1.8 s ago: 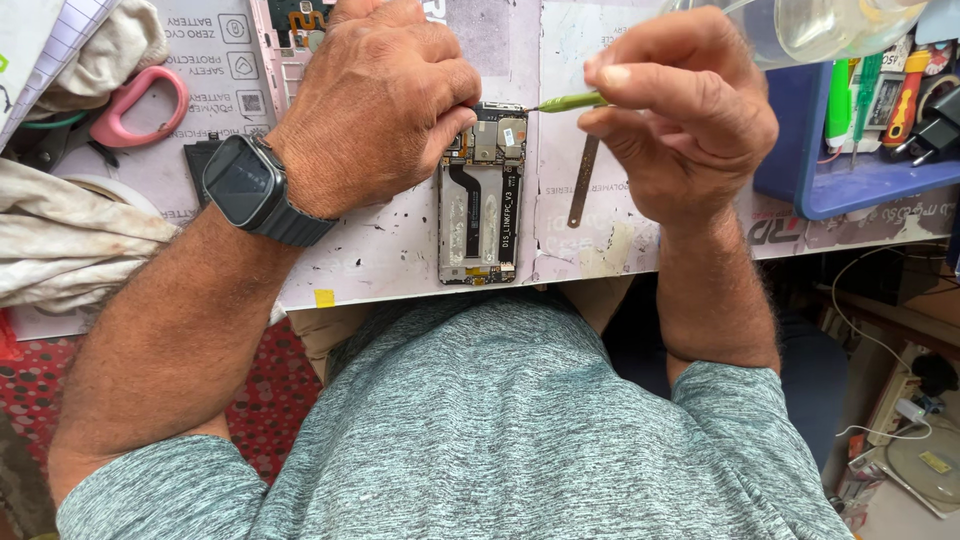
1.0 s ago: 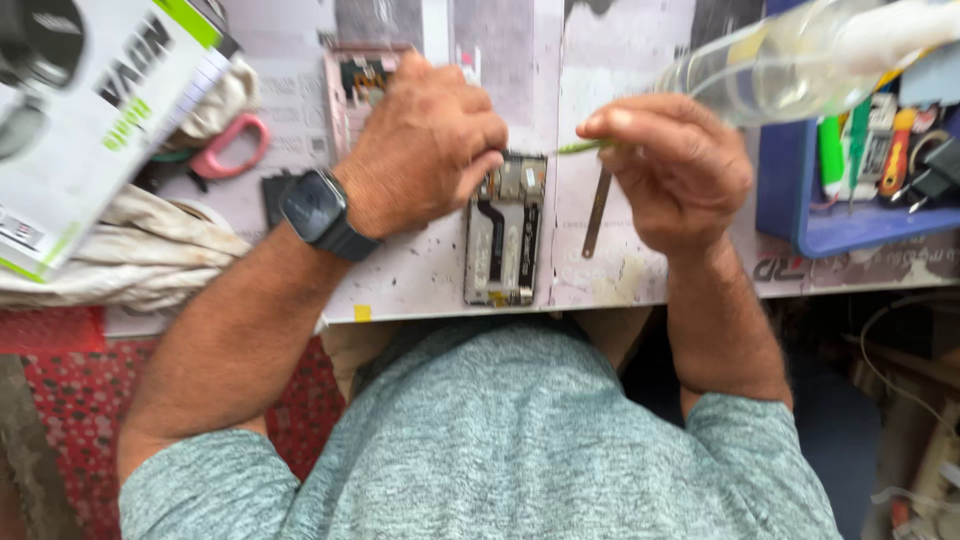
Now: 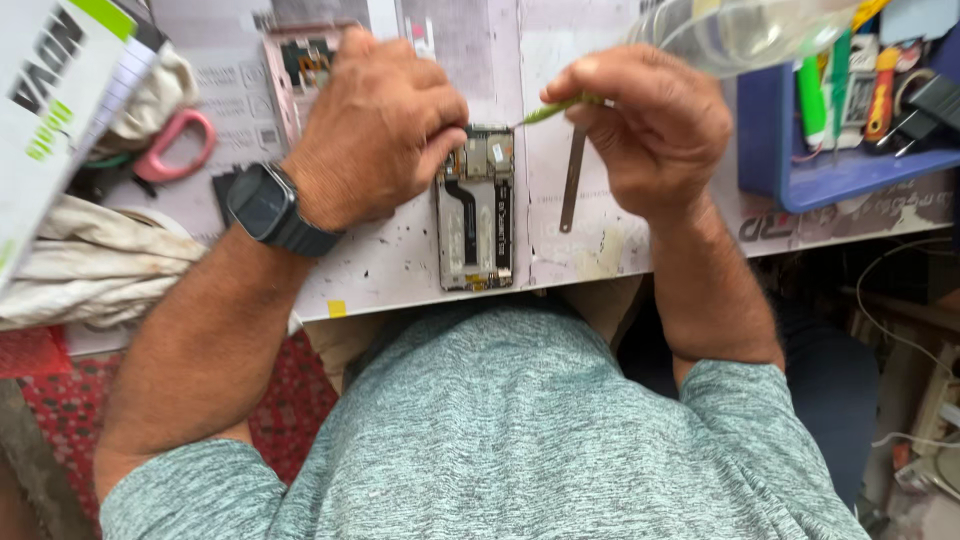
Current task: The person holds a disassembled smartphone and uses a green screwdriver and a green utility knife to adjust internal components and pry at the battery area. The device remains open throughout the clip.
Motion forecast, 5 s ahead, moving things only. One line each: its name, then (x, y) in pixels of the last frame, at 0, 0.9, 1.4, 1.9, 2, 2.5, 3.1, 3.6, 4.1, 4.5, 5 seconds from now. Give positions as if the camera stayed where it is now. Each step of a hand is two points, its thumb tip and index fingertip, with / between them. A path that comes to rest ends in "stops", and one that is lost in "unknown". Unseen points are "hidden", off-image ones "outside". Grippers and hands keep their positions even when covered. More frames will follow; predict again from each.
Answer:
lime green precision screwdriver: (571, 102) (569, 95) (566, 92) (571, 92) (571, 92) (574, 85) (587, 121) (545, 129) (533, 111) (549, 95) (549, 123)
left hand: (463, 139)/(455, 126) (458, 130)/(449, 122) (458, 131)/(449, 124) (456, 129)/(452, 120) (456, 129)/(452, 120) (454, 127)/(449, 121) (446, 127)/(449, 100) (451, 129)/(444, 117) (449, 124)/(440, 122) (437, 119)/(434, 118) (440, 118)/(434, 119)
right hand: (570, 118)/(578, 80) (574, 104)/(590, 61) (575, 100)/(593, 59) (584, 100)/(603, 57) (578, 97)/(596, 55) (591, 85)/(620, 42) (595, 126)/(602, 70) (538, 140)/(591, 79) (528, 123)/(582, 78) (548, 102)/(611, 52) (541, 137)/(599, 100)

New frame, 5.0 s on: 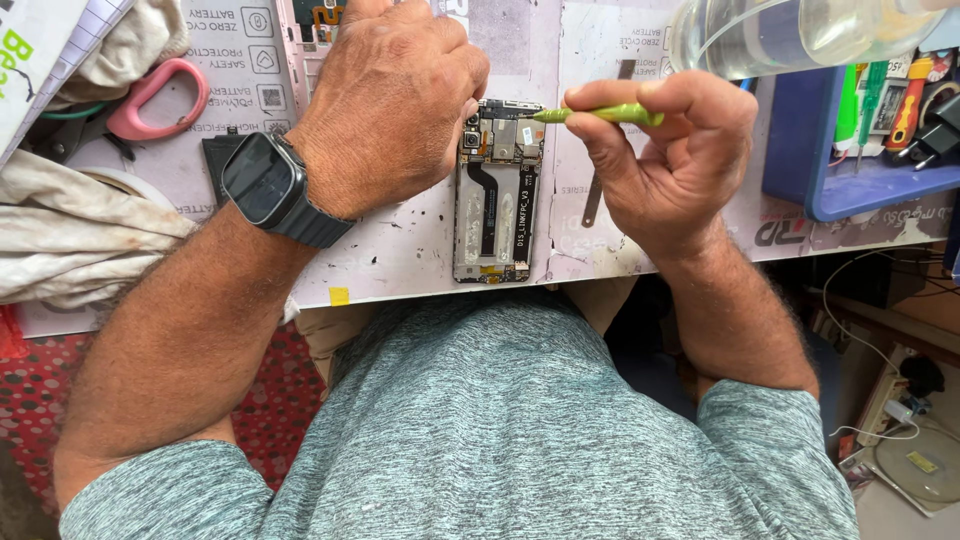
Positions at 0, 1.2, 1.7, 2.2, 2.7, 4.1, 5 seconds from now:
lime green precision screwdriver: (595, 116) (580, 106) (629, 109) (602, 98) (562, 88) (570, 90) (575, 116)
green utility knife: (846, 105) (846, 105) (846, 105) (846, 105) (846, 105) (846, 105) (828, 41)
right hand: (582, 129)/(657, 94) (569, 117)/(645, 80) (628, 119)/(715, 80) (589, 127)/(638, 143) (534, 156)/(568, 142) (563, 129)/(570, 116) (810, 83)/(852, 54)

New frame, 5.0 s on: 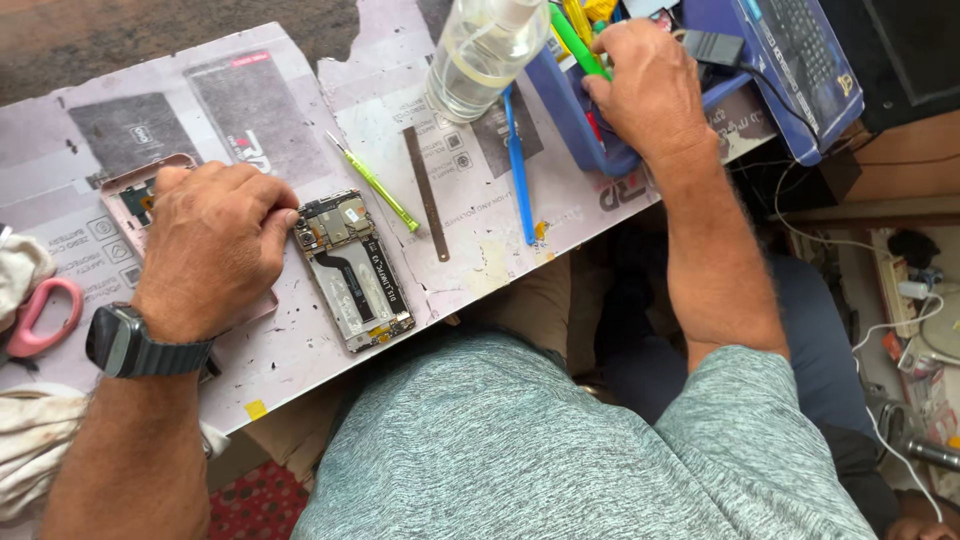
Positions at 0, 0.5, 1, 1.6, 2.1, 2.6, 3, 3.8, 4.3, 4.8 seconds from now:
green utility knife: (579, 46) (586, 139) (398, 177) (368, 177) (403, 175) (457, 125) (472, 138) (453, 123) (463, 167) (427, 248)
left hand: (294, 215)/(290, 213) (298, 217)/(293, 220) (311, 208)/(308, 211) (311, 209)/(307, 210) (314, 208)/(307, 206) (312, 204)/(309, 205) (344, 243)/(303, 198) stops
right hand: (586, 80)/(599, 49) (614, 166)/(596, 146) (420, 196)/(395, 176) (406, 217)/(367, 171) (388, 213)/(408, 175) (446, 145)/(460, 122) (456, 198)/(421, 132) (419, 141)/(414, 133) (424, 178)/(421, 159) (406, 250)/(384, 233)

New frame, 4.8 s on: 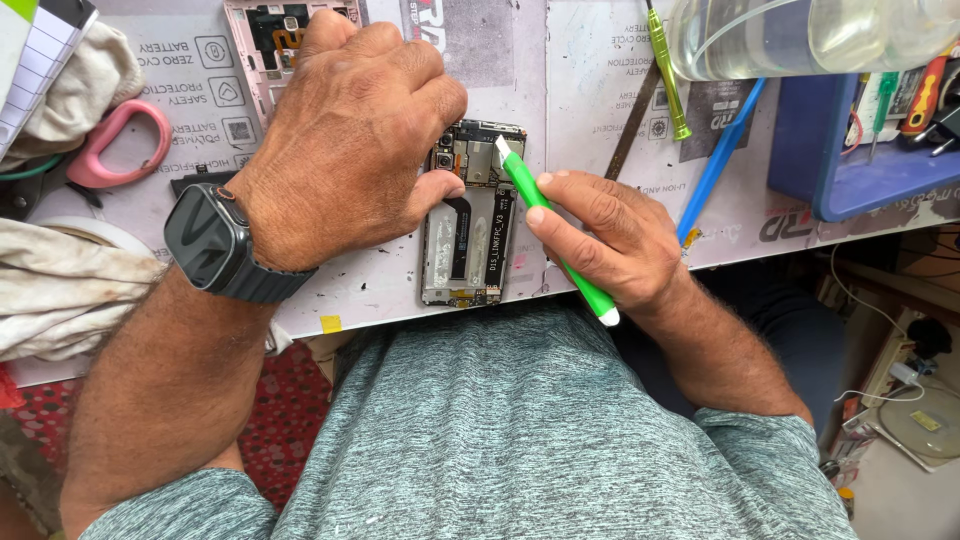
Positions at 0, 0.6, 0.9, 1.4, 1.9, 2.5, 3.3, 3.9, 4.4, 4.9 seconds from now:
green utility knife: (557, 231) (554, 231) (548, 231) (544, 234) (541, 231) (565, 232) (597, 186) (597, 188) (596, 183) (594, 176)
right hand: (534, 226)/(532, 207) (534, 226)/(529, 207) (532, 229)/(524, 210) (528, 223)/(523, 216) (524, 217)/(521, 215) (541, 217)/(538, 208) (555, 178)/(575, 162) (557, 177)/(575, 160) (584, 176)/(592, 153) (608, 183)/(614, 165)

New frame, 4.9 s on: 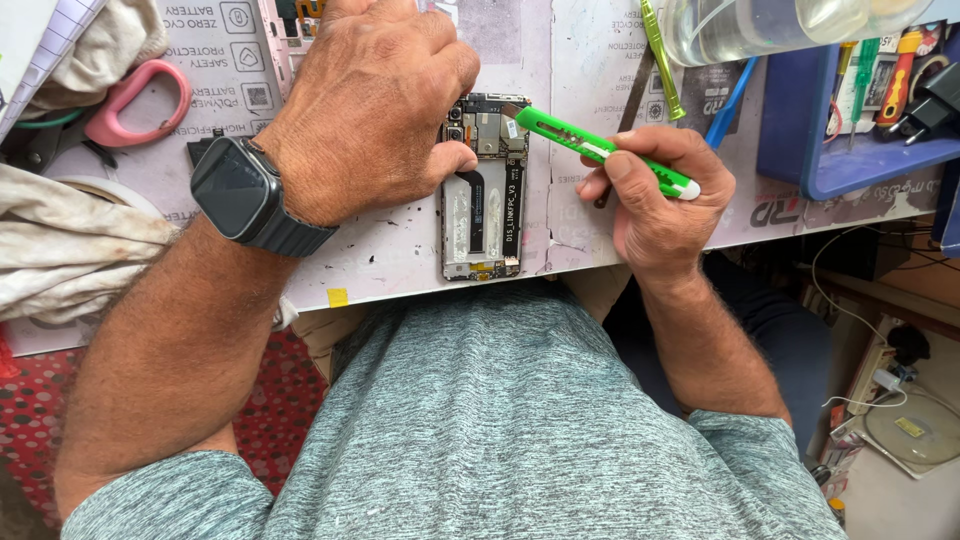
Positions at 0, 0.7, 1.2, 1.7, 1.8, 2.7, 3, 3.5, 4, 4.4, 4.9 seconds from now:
green utility knife: (605, 152) (596, 167) (576, 177) (577, 179) (576, 179) (564, 180) (562, 178) (556, 183) (571, 185) (546, 194) (542, 190)
left hand: (471, 158)/(454, 87) (469, 161)/(446, 96) (439, 96)/(448, 95) (454, 97)/(449, 97) (448, 96)/(449, 97) (445, 99)/(452, 94) (447, 101)/(454, 96) stops
right hand: (618, 158)/(624, 141) (588, 172)/(598, 148) (595, 182)/(576, 168) (597, 182)/(578, 173) (596, 184)/(577, 173) (561, 196)/(568, 178) (557, 192)/(563, 173) (560, 197)/(556, 183) (566, 199)/(575, 177) (544, 207)/(553, 186) (544, 204)/(548, 185)

